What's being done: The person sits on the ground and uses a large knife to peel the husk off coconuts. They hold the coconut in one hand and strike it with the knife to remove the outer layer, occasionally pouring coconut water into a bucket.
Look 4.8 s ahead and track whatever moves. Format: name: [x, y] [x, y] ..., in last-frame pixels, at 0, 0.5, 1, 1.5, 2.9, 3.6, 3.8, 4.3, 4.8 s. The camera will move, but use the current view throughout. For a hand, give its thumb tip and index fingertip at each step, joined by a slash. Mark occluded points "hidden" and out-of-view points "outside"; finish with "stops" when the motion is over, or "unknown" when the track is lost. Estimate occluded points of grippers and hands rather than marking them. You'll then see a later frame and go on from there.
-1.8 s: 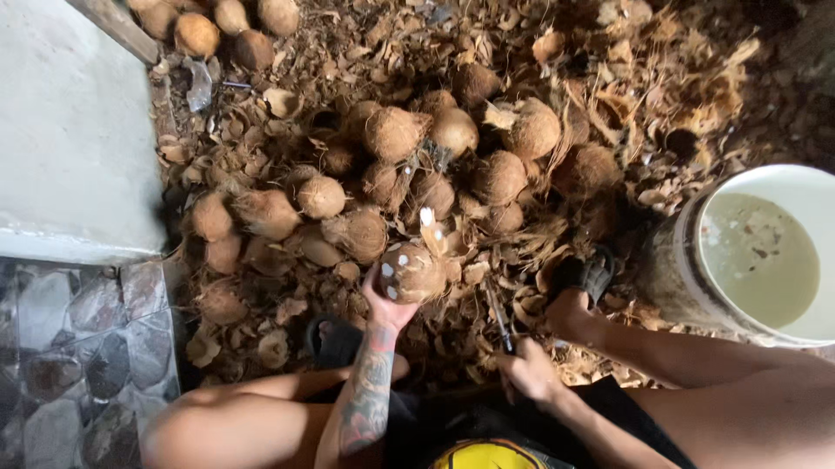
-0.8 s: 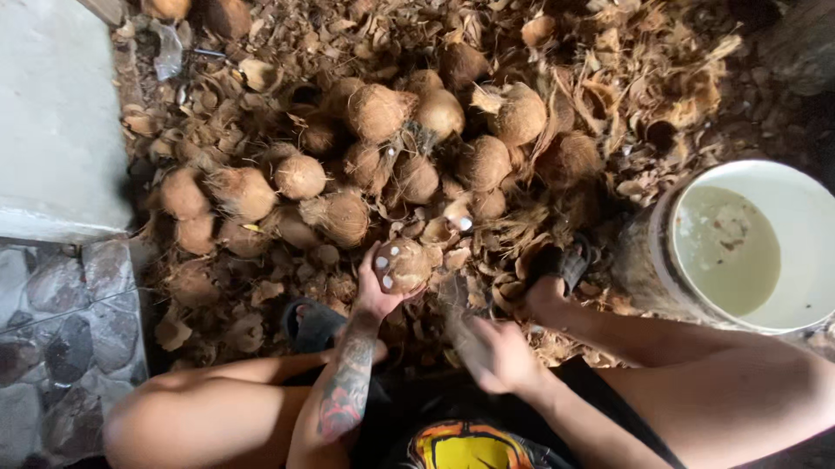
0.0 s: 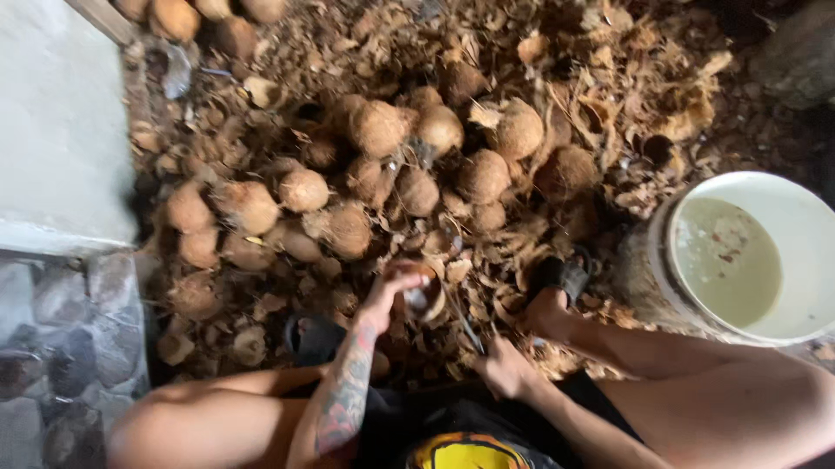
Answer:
shelled brown coconut with white spots: [420, 292] [410, 265] [410, 278] [403, 269] [405, 284] [402, 275] [402, 269] [401, 275] [403, 278]
large curved knife: [467, 326] [542, 285] [451, 317] [436, 316] [501, 390] [462, 309] [452, 310] [439, 318] [491, 300]
left hand: [414, 285]/[415, 274] [392, 271]/[403, 251] [390, 274]/[410, 249] [368, 261]/[397, 242] [388, 261]/[406, 268] [381, 259]/[396, 261] [383, 253]/[395, 256] [381, 252]/[393, 252] [407, 287]/[384, 258]
right hand: [474, 366]/[483, 379] [478, 396]/[490, 390] [461, 365]/[468, 373] [445, 384]/[444, 378] [472, 365]/[473, 365] [470, 359]/[477, 360] [475, 371]/[474, 353] [466, 363]/[462, 342] [482, 351]/[487, 351]

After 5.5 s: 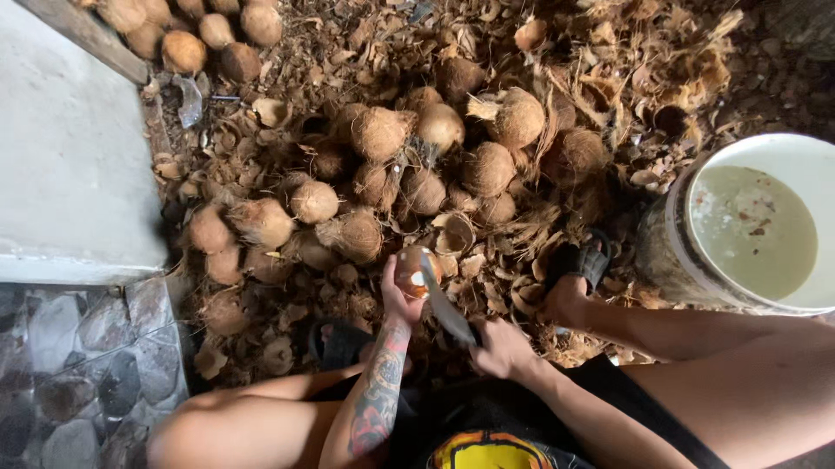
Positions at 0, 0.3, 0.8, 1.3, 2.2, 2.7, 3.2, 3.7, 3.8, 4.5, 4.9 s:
shelled brown coconut with white spots: [417, 271] [413, 271] [427, 270] [424, 265] [420, 265] [417, 289] [413, 286] [390, 285] [391, 285] [38, 430] outside
large curved knife: [446, 310] [453, 324] [467, 323] [454, 298] [473, 299] [473, 303] [485, 288] [447, 278] stops
left hand: [394, 262]/[418, 260] [385, 261]/[415, 256] [417, 270]/[421, 254] [427, 278]/[406, 254] [390, 263]/[418, 256] [395, 268]/[408, 270] [379, 258]/[409, 255] [361, 268]/[379, 271] [361, 268]/[377, 271] outside outside
right hand: [475, 357]/[475, 344] [478, 366]/[472, 333] [480, 366]/[472, 336] [480, 351]/[477, 345] [477, 341]/[481, 351] [487, 365]/[489, 347] [489, 340]/[497, 345] [466, 314]/[468, 282] [472, 307]/[474, 283] [80, 437]/[34, 414] outside

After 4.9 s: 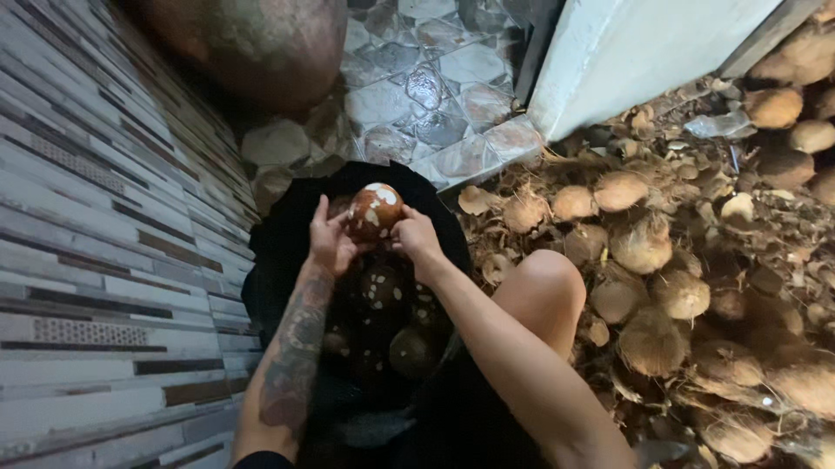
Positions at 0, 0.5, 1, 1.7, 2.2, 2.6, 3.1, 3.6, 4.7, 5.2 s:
large curved knife: [641, 468] [641, 468] [641, 468] [641, 468] outside outside outside outside outside outside
hairy brown coconut: [652, 341] [652, 341] [652, 341] [640, 348] [715, 368] [637, 420] [621, 441] [608, 438] outside outside
left hand: [326, 194]/[366, 207] [344, 179]/[353, 187] [682, 192]/[680, 207] [625, 330]/[590, 319] [703, 321]/[714, 342] [650, 382]/[650, 397] [628, 424]/[632, 411] [622, 402]/[620, 419] outside outside
right hand: [388, 234]/[398, 203] [395, 212]/[396, 193] outside outside outside outside outside outside outside outside

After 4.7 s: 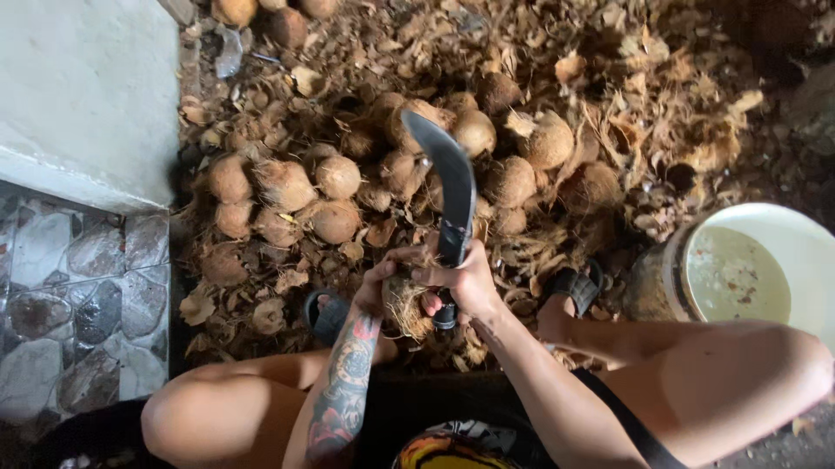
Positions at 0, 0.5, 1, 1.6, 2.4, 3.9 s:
large curved knife: [453, 182] [489, 143] [654, 116] [479, 216] [426, 251] [561, 191]
hairy brown coconut: [410, 289] [413, 305] [415, 280] [417, 288] [438, 331] [391, 261]
left hand: [403, 276]/[439, 259] [410, 305]/[447, 289] [407, 295]/[412, 259] [424, 266]/[438, 276] [441, 346]/[453, 314] [360, 270]/[379, 255]
right hand: [410, 282]/[426, 275] [443, 224]/[445, 240] [567, 191]/[566, 185] [441, 291]/[448, 281] [438, 319]/[434, 298] [543, 237]/[552, 235]

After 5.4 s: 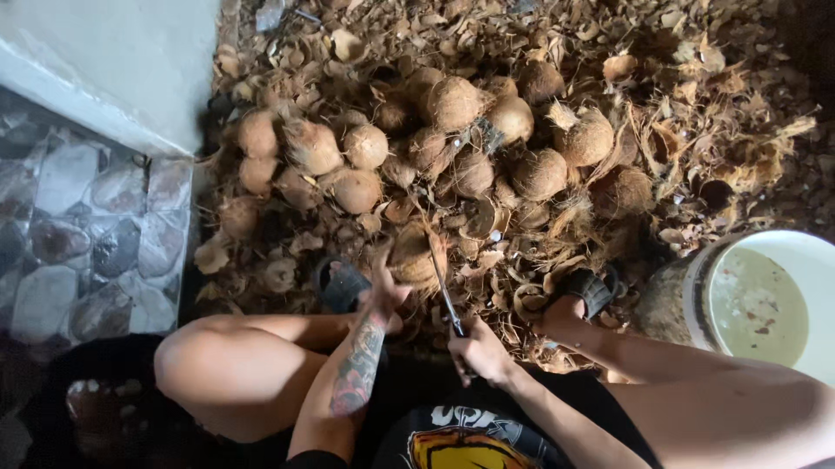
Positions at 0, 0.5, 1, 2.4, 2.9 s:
large curved knife: [444, 287] [555, 410] [563, 400] [459, 308] [489, 331]
left hand: [433, 282]/[401, 240] [397, 255]/[393, 236] [425, 282]/[398, 236] [384, 245]/[420, 249] [388, 248]/[420, 242]
right hand: [454, 356]/[448, 342] [452, 362]/[464, 370] [467, 351]/[472, 365] [464, 352]/[465, 351] [489, 351]/[482, 356]

